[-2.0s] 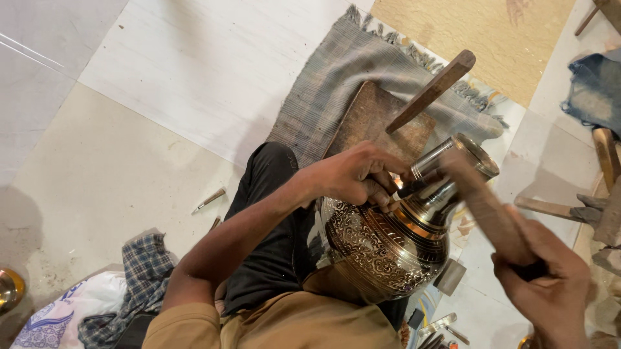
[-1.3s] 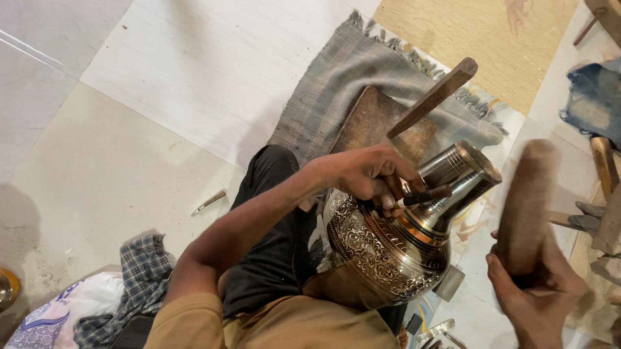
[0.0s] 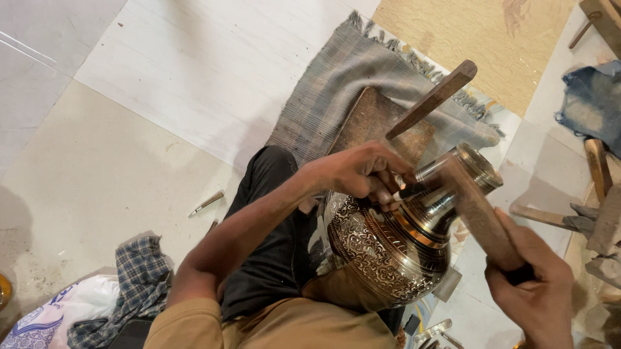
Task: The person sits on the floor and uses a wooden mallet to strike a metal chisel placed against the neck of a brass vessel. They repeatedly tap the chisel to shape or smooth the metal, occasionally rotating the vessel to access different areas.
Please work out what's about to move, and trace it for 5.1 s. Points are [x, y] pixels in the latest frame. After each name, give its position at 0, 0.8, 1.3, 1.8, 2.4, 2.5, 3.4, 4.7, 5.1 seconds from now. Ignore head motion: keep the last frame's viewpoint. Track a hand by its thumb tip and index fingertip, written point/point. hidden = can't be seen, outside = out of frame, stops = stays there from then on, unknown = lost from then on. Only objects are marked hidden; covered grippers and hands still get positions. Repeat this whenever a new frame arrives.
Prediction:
engraved brass vessel: [402, 233] [396, 222] [382, 222] [389, 199] [403, 216] [398, 220] [384, 215] [382, 208] [381, 203]
wooden mallet stick: [484, 219] [575, 237] [438, 323] [386, 310] [427, 282] [421, 280] [439, 285] [468, 277] [609, 290]
dark metal chisel: [411, 191] [346, 137] [336, 145] [412, 137] [405, 169] [401, 181] [272, 190] [496, 262] [494, 251]
left hand: [383, 194]/[416, 182] [356, 154]/[359, 145] [340, 139]/[346, 150] [418, 144]/[420, 149] [426, 196]/[391, 177] [427, 204]/[390, 183] [291, 195]/[284, 197] [464, 256]/[507, 249] [459, 250]/[496, 242]
right hand: [492, 258]/[510, 227] [513, 246]/[539, 235] [406, 343]/[413, 322] [375, 348]/[379, 330] [407, 281]/[416, 269] [403, 279]/[411, 266] [412, 291]/[418, 271] [458, 325]/[478, 292] outside/[616, 313]

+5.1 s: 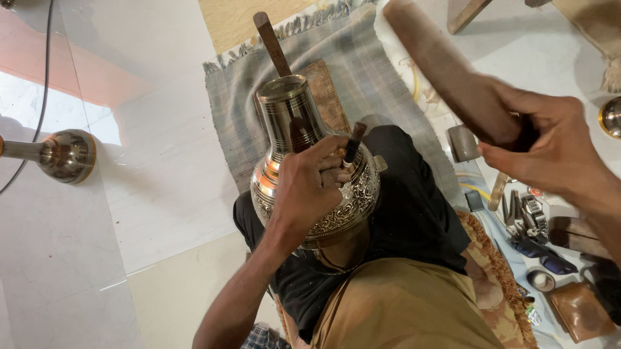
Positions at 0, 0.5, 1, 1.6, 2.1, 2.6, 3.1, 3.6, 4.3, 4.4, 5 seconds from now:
engraved brass vessel: [312, 177] [314, 174] [318, 176] [326, 174] [331, 175] [332, 172] [330, 176] [329, 182] stops
wooden mallet stick: [456, 78] [418, 123] [437, 97] [459, 112] [470, 124] [470, 135] [461, 155] [465, 153] [465, 152] [444, 169] [450, 171]
dark metal chisel: [352, 147] [350, 147] [356, 152] [359, 147] [363, 153] [362, 152] [359, 156] [360, 167] [358, 169] stops
left hand: [325, 174]/[346, 140] [332, 180]/[343, 141] [332, 183]/[350, 144] [339, 180]/[354, 140] [342, 179]/[358, 146] [341, 177]/[358, 147] [336, 182]/[352, 150] [331, 192]/[358, 158] [321, 193]/[352, 161] stops
right hand: [493, 152]/[483, 87] [472, 165]/[441, 118] [469, 158]/[459, 96] [481, 171]/[479, 116] [494, 182]/[493, 122] [489, 191]/[489, 138] [486, 204]/[469, 149] [485, 204]/[487, 153] [480, 207]/[484, 149] [479, 214]/[466, 163] [475, 216]/[468, 164]

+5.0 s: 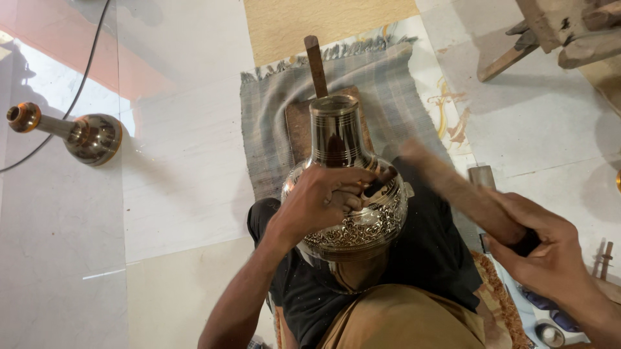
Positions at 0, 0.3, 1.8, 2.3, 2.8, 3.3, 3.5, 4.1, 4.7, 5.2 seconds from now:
wooden mallet stick: [466, 197] [459, 195] [465, 199] [466, 204] [493, 187] [480, 197] [486, 197] [460, 207] [462, 199] [454, 198]
dark metal chisel: [376, 185] [373, 183] [376, 186] [376, 192] [372, 184] [371, 189] [369, 189] [370, 190] [365, 184] [364, 188]
right hand: [487, 243]/[485, 192] [490, 243]/[481, 194] [490, 246]/[486, 194] [497, 249]/[489, 202] [489, 242]/[508, 188] [484, 242]/[495, 192] [486, 243]/[496, 193] [493, 251]/[484, 204] [487, 245]/[478, 195] [496, 240]/[481, 192]

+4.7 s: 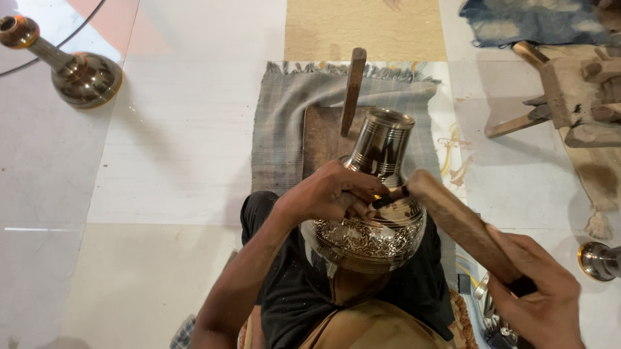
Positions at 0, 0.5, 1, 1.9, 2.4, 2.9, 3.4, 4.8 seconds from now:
wooden mallet stick: [470, 233] [461, 230] [482, 227] [468, 232] [482, 225] [451, 228] [474, 225] [486, 221]
dark metal chisel: [386, 200] [383, 203] [381, 198] [376, 207] [374, 201] [370, 202] [370, 206] [359, 201]
left hand: [355, 202]/[387, 193] [357, 202]/[387, 195] [357, 200]/[385, 187] [351, 206]/[375, 199] [352, 203]/[374, 191] [351, 202]/[373, 194] [346, 204]/[373, 196] [338, 203]/[363, 191]
right hand: [484, 278]/[486, 232] [492, 276]/[489, 229] [487, 269]/[497, 229] [483, 278]/[493, 235] [477, 270]/[499, 221] [485, 276]/[480, 225] [488, 270]/[494, 221] [472, 252]/[478, 209]

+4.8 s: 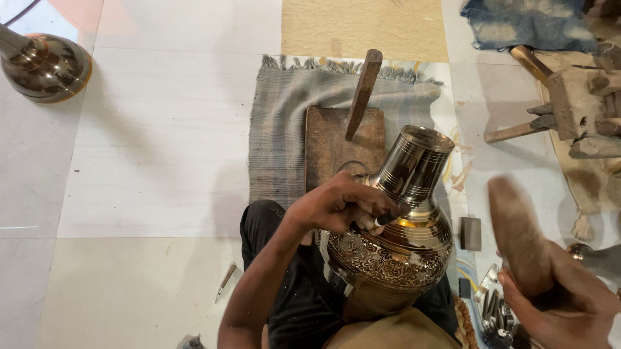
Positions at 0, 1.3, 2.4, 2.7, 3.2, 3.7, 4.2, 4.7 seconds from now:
engraved brass vessel: [391, 232] [384, 237] [388, 242] [386, 244] [380, 238] [397, 221] [396, 220] [404, 223]
wooden mallet stick: [521, 242] [483, 242] [466, 230] [486, 224] [468, 214] [433, 256] [434, 222] [456, 202]
dark metal chisel: [388, 217] [382, 220] [375, 214] [373, 215] [338, 187] [321, 184] [414, 182] [419, 194]
left hand: [361, 217]/[396, 207] [358, 213]/[384, 214] [365, 223]/[378, 211] [361, 222]/[376, 206] [343, 190]/[343, 197] [334, 208]/[329, 182] [404, 210]/[408, 177] [399, 219]/[419, 188]
right hand: [503, 272]/[516, 231] [509, 280]/[504, 233] [509, 277]/[490, 225] [501, 262]/[508, 215] [494, 261]/[500, 216] [423, 272]/[422, 251] [430, 265]/[446, 228] [468, 252]/[475, 206]

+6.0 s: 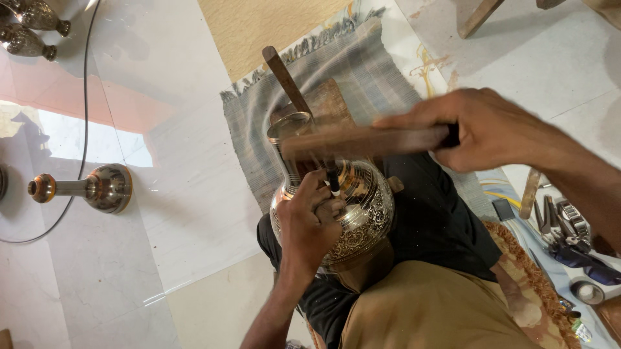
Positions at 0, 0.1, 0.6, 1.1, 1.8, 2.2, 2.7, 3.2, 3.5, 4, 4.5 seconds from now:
wooden mallet stick: [369, 142] [371, 131] [367, 127] [361, 127] [373, 140] [366, 139] [376, 129] [396, 129] [399, 131] [402, 133] [417, 140]
dark metal chisel: [333, 178] [337, 174] [342, 169] [337, 174] [341, 178] [337, 178] [341, 178] [352, 178] stops
left hand: [321, 201]/[328, 172] [322, 198]/[336, 172] [324, 197]/[337, 165] [324, 200]/[330, 169] [325, 208]/[335, 170] [317, 206]/[330, 173] [326, 200]/[335, 172] [330, 212]/[344, 172] [326, 212]/[338, 171] [330, 208]/[343, 178] [327, 210]/[343, 175]
right hand: [438, 155]/[388, 116] [440, 154]/[390, 118] [434, 158]/[383, 119] [419, 155]/[366, 112] [437, 161]/[389, 122] [430, 155]/[382, 117] [426, 167]/[393, 122] [436, 178]/[410, 135] [443, 167]/[417, 120] [440, 177]/[419, 126] [455, 177]/[434, 130]

